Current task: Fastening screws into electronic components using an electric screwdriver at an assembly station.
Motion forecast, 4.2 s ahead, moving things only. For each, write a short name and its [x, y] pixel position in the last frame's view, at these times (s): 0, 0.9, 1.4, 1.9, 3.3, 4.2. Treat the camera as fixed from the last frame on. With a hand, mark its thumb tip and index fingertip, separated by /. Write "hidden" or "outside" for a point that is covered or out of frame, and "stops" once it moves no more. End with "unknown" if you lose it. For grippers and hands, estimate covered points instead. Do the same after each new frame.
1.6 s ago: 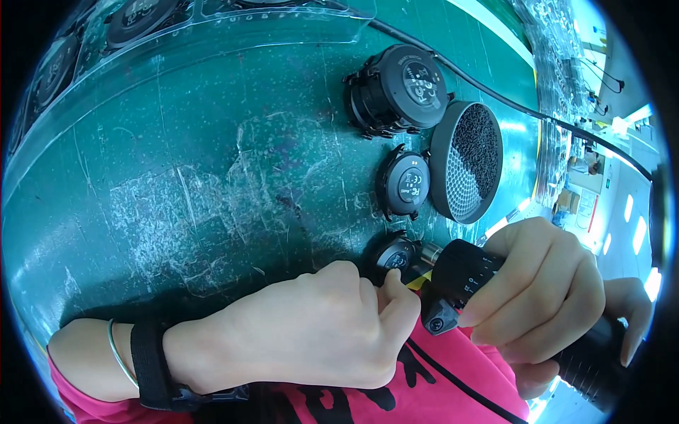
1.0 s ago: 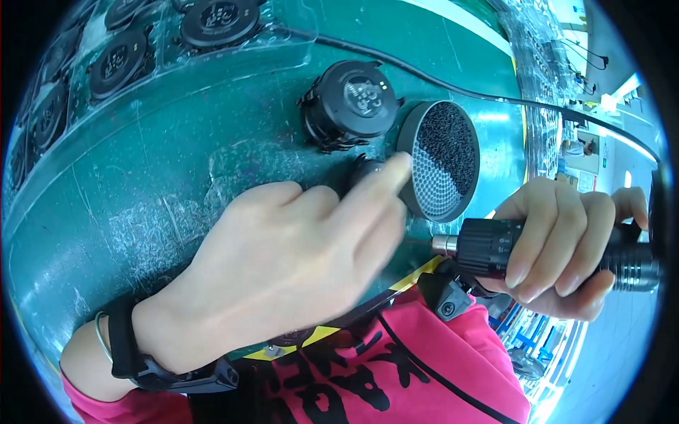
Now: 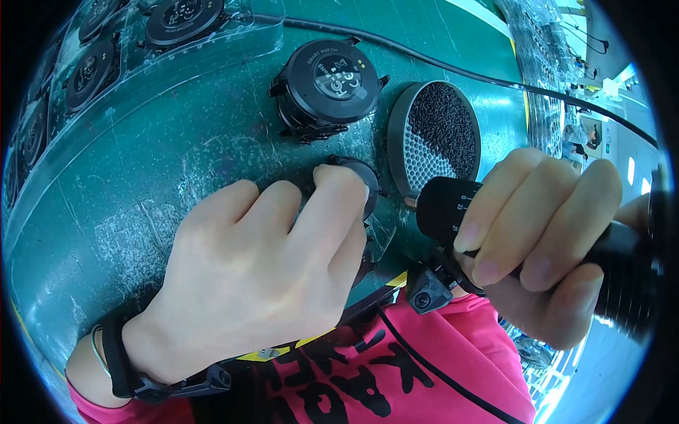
black electric screwdriver: [530, 242] [519, 251] [546, 233] [557, 246] [544, 226] [542, 227]
round black smartwatch body: [352, 189] [353, 189] [357, 184] [364, 179] [345, 169] [347, 170]
left hand: [309, 236]/[341, 193] [317, 227]/[336, 198] [322, 224]/[335, 196] [323, 226]/[328, 204] [331, 229]/[324, 228] [355, 239]/[349, 231]

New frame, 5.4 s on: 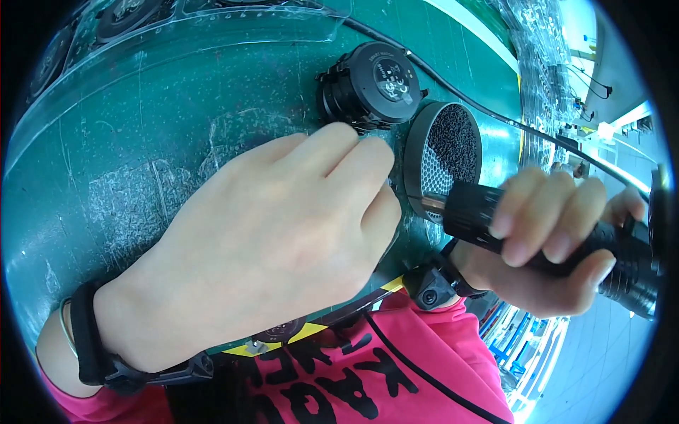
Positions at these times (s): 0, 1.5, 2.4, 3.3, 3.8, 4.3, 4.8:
black electric screwdriver: [546, 235] [523, 301] [527, 298] [519, 297] [522, 298] [520, 297] [565, 253]
left hand: [329, 230]/[365, 194] [355, 204]/[361, 186] [356, 200]/[361, 185] [353, 200]/[350, 191] [343, 201]/[341, 196] [347, 208]/[338, 199] [337, 227]/[359, 193]

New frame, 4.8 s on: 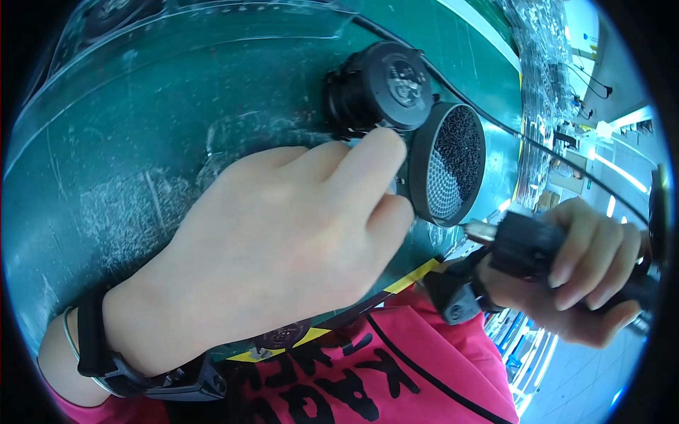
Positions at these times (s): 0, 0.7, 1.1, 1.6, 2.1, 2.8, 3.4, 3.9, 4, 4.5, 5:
black electric screwdriver: [568, 263] [549, 208] [552, 196] [552, 196] [546, 238] [537, 268] [535, 269] [538, 263] [542, 252] [548, 244] [559, 231]
round black smartwatch body: hidden [354, 210] [358, 207] [360, 206] [362, 205] [356, 212] [361, 210] [368, 205] [368, 202] [372, 200] [365, 192]
left hand: [345, 233]/[368, 200] [330, 245]/[378, 206] [332, 243]/[382, 208] [325, 239]/[381, 207] [325, 236]/[375, 207] [315, 250]/[364, 218] [324, 244]/[377, 214] [331, 242]/[380, 211] [335, 238]/[381, 207] [343, 236]/[384, 206] [339, 234]/[370, 208]
right hand: [619, 338]/[648, 264] [613, 259]/[624, 195] [610, 251]/[620, 189] [613, 243]/[622, 180] [601, 300]/[608, 249] [574, 356]/[565, 294] [562, 365]/[559, 298] [564, 384]/[590, 301] [570, 375]/[598, 286] [570, 369]/[623, 236] [607, 275]/[630, 185]

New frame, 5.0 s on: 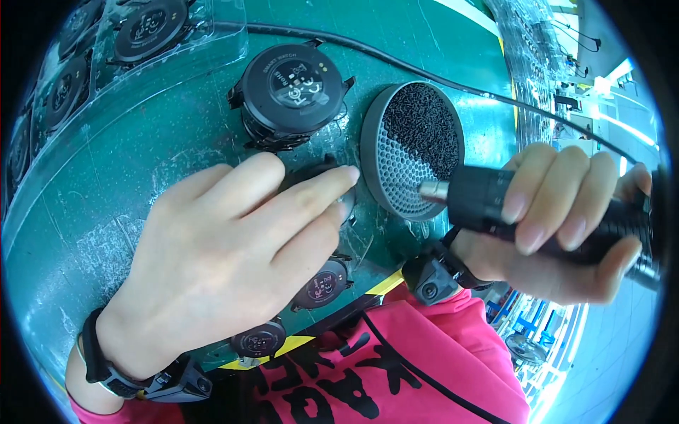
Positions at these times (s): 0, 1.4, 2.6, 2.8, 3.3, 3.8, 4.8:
black electric screwdriver: [546, 214] [545, 186] [505, 303] [515, 306] [489, 326] [493, 329] [488, 331]
round black smartwatch body: [321, 283] hidden [319, 263] [325, 265] [323, 263] stops
left hand: [293, 243]/[318, 214] [287, 279]/[322, 240] [316, 307]/[307, 276] [321, 308]/[310, 279] [328, 307]/[314, 278] [329, 303]/[313, 272] [324, 300]/[310, 274]
right hand: [620, 270]/[639, 134] [624, 223]/[634, 118] [553, 398]/[649, 261] [564, 389]/[648, 274] outside/[615, 356] unknown

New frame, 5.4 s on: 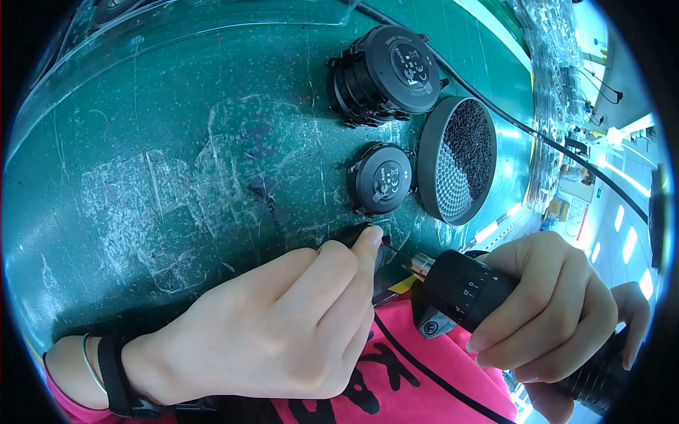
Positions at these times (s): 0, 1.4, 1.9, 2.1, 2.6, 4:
black electric screwdriver: [520, 321] [514, 319] [516, 334] [509, 315] [515, 327] [552, 240]
round black smartwatch body: [362, 248] [357, 247] [366, 250] [353, 246] [365, 248] [366, 273]
left hand: [356, 286]/[350, 257] [348, 289]/[343, 260] [356, 291]/[351, 261] [341, 285]/[336, 259] [351, 282]/[349, 264] [339, 271]/[367, 205]

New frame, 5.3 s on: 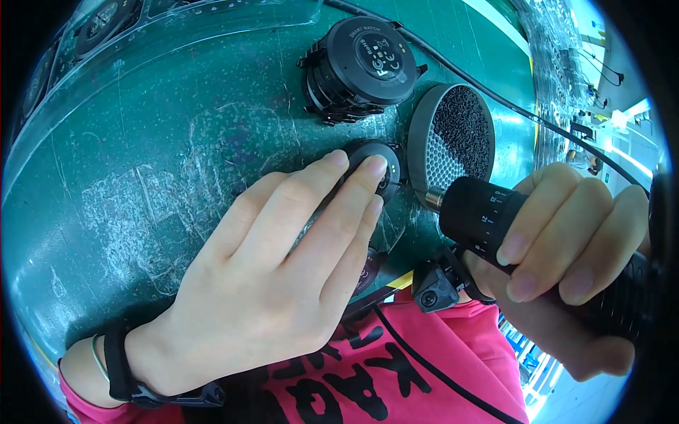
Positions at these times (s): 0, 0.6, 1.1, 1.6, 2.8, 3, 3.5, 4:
black electric screwdriver: [539, 244] [554, 236] [562, 217] [561, 221] [565, 218] [580, 202] [574, 168] [575, 203]
round black smartwatch body: [371, 174] [369, 175] [367, 187] hidden [363, 185] [358, 186] [332, 84] [312, 86]
round black smartwatch body: [362, 271] [362, 271] [362, 271] [362, 271] [362, 271] [362, 271] [362, 271] [336, 265]
left hand: [318, 268]/[356, 205] [317, 270]/[355, 207] [317, 271]/[349, 219] unknown

